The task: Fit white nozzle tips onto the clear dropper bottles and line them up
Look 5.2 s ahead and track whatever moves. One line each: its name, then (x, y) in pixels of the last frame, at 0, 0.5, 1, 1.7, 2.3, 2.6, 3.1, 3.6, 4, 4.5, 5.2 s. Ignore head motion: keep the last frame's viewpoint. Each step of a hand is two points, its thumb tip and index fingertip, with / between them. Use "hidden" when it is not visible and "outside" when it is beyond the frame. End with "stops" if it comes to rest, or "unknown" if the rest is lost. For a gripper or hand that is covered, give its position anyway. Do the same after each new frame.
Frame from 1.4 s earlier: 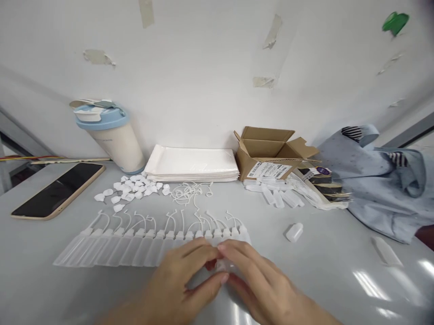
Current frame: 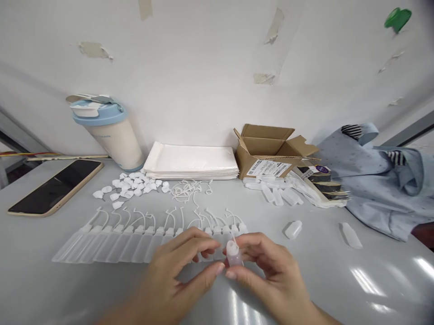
clear dropper bottle: (235, 256) (235, 266) (228, 265) (260, 235) (255, 238) stops
clear dropper bottle: (293, 229) (293, 229) (293, 229) (293, 229) (293, 229) (293, 229) (294, 229) (295, 228) (287, 227) (284, 224) (280, 219)
white tethered nozzle tip: (233, 237) (237, 232) (231, 236) (246, 208) (244, 211) stops
left hand: (215, 258)/(224, 252) (231, 280)/(235, 247) (219, 269)/(230, 243) (205, 265)/(217, 233) (200, 258)/(212, 231) (200, 257)/(211, 231) (186, 226)/(194, 209) (181, 206)/(186, 203) (180, 206)/(185, 197) (166, 196)/(169, 197) (162, 191)/(163, 187)
right hand: (225, 271)/(230, 251) (228, 281)/(238, 256) (227, 268)/(222, 251) (257, 229)/(253, 233) (255, 232)/(252, 237) (256, 230)/(253, 233) (268, 219)/(262, 218) (286, 218)/(293, 224) (287, 219)/(284, 227) (281, 221)/(280, 226) (282, 222)/(279, 227)

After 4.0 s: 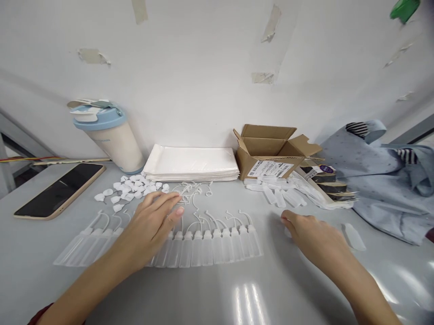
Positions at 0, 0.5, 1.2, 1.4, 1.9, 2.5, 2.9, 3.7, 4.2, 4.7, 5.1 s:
clear dropper bottle: (288, 231) (285, 227) (281, 223) (280, 221) (283, 214) (278, 207) (249, 247) (222, 252) (221, 254) (219, 254) (215, 258)
white tethered nozzle tip: hidden hidden hidden hidden (167, 192) (172, 191) (215, 242) (213, 253) stops
left hand: (179, 209)/(184, 199) (165, 199)/(168, 199) (160, 194)/(162, 190) (164, 195)/(163, 189) (164, 192)/(162, 188) (170, 197)/(167, 194) (199, 245)/(205, 249) (204, 253)/(209, 259) (205, 250)/(208, 255) (203, 249)/(206, 252) (208, 252)/(212, 260)
right hand: (289, 221)/(286, 230) (284, 224)/(282, 229) (284, 225)/(282, 230) (284, 226)/(282, 229) (285, 218)/(280, 219) (272, 211)/(274, 195) (250, 249)/(247, 226) (241, 260)/(224, 242) (239, 261)/(223, 241) (240, 259)/(222, 241) (245, 262)/(219, 249)

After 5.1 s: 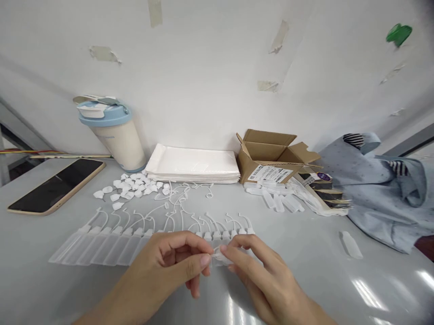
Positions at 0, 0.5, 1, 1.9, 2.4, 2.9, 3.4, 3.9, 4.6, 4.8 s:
clear dropper bottle: (224, 257) (229, 262) (231, 266) (271, 222) (264, 241) (264, 243) (264, 243) (265, 242) (264, 238) (264, 233)
white tethered nozzle tip: (215, 253) (210, 254) (226, 230) (259, 205) (251, 216) (252, 219) (253, 220) (254, 219) (253, 215) (254, 209)
left hand: (210, 253)/(213, 261) (206, 265)/(221, 262) (210, 271)/(226, 260) (217, 278)/(227, 260) unknown
right hand: (245, 264)/(220, 250) (233, 274)/(224, 245) (230, 275)/(232, 262) (269, 221)/(269, 226) (264, 235)/(268, 246) (264, 237)/(274, 249) (265, 237)/(277, 249) (265, 236)/(265, 244) (262, 232)/(263, 237) (263, 226)/(261, 230)

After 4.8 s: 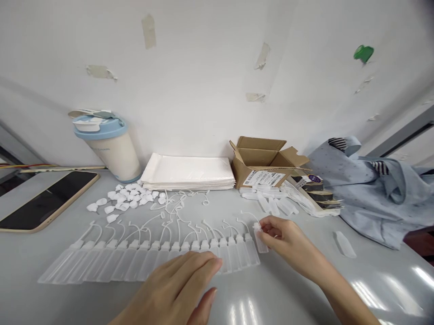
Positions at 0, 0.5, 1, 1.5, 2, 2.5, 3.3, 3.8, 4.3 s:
clear dropper bottle: (260, 238) (231, 279) (227, 279) (225, 276) (229, 273) (261, 236) (262, 247) stops
white tethered nozzle tip: (250, 214) (228, 244) (228, 243) (230, 243) (234, 246) (251, 213) (252, 226) stops
left hand: (205, 281)/(220, 267) (220, 296)/(222, 267) (224, 297)/(224, 266) (222, 284)/(221, 263) (224, 294)/(224, 265) (217, 288)/(222, 263) (216, 291)/(223, 265) (214, 288)/(223, 265) (211, 285)/(222, 264)
right hand: (259, 231)/(258, 235) (232, 272)/(227, 268) (226, 272)/(224, 265) (221, 288)/(213, 258) (228, 279)/(225, 266) (256, 230)/(256, 230) (259, 242)/(264, 252) (261, 240)/(264, 254) (263, 245)/(260, 244)

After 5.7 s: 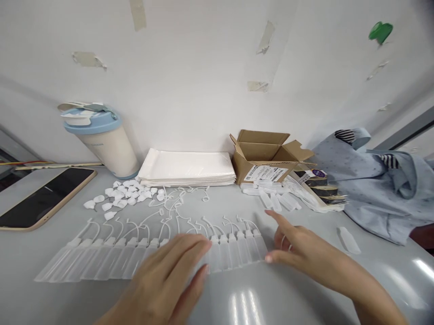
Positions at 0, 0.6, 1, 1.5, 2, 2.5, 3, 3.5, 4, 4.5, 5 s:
clear dropper bottle: (349, 240) (330, 225) (319, 216) (307, 207) (259, 252) (225, 270) (222, 281) (227, 285) (229, 285) (231, 278) (228, 276)
white tethered nozzle tip: hidden hidden hidden (156, 207) (144, 215) (192, 275) (197, 281) (218, 252) (231, 244) (231, 243) (226, 252)
left hand: (197, 265)/(209, 247) (154, 215)/(163, 213) (157, 216)/(163, 214) (155, 209)/(163, 200) (158, 203)/(161, 201) (209, 260)/(207, 258) (212, 274)/(215, 287) (210, 277)/(216, 270) (212, 290)/(228, 266) (223, 294)/(228, 270) (230, 297)/(226, 273)
right hand: (264, 247)/(266, 212) (341, 211)/(349, 216) (346, 228)/(344, 236) (301, 211)/(297, 201) (249, 248)/(241, 223) (234, 274)/(218, 243) (231, 284)/(212, 252) (219, 304)/(209, 270) (228, 290)/(223, 265) (227, 284)/(232, 266) (225, 288)/(225, 278)

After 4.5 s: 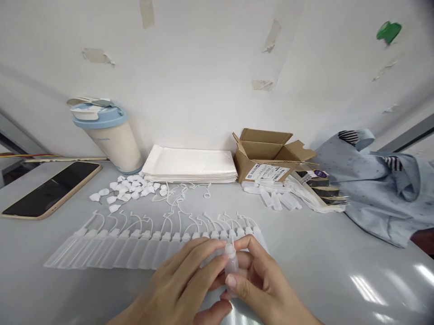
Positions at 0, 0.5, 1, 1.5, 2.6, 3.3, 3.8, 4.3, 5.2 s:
clear dropper bottle: (231, 267) (228, 265) (230, 271) (229, 270) (273, 238) (270, 241) (269, 241) (270, 242) (230, 278)
white tethered nozzle tip: (231, 236) (226, 245) (231, 244) (231, 247) (264, 210) (261, 213) (257, 215) (257, 215) (223, 244)
left hand: (223, 283)/(228, 261) (229, 286)/(226, 264) (225, 282)/(227, 266) (220, 280)/(227, 263) (211, 274)/(223, 262) (208, 272)/(223, 261) stops
right hand: (227, 273)/(232, 258) (225, 277)/(224, 269) (223, 282)/(223, 277) (223, 279)/(222, 267) (271, 233)/(272, 241) (271, 238)/(272, 243) (270, 237)/(267, 237) (267, 235)/(266, 236) (233, 283)/(229, 268)

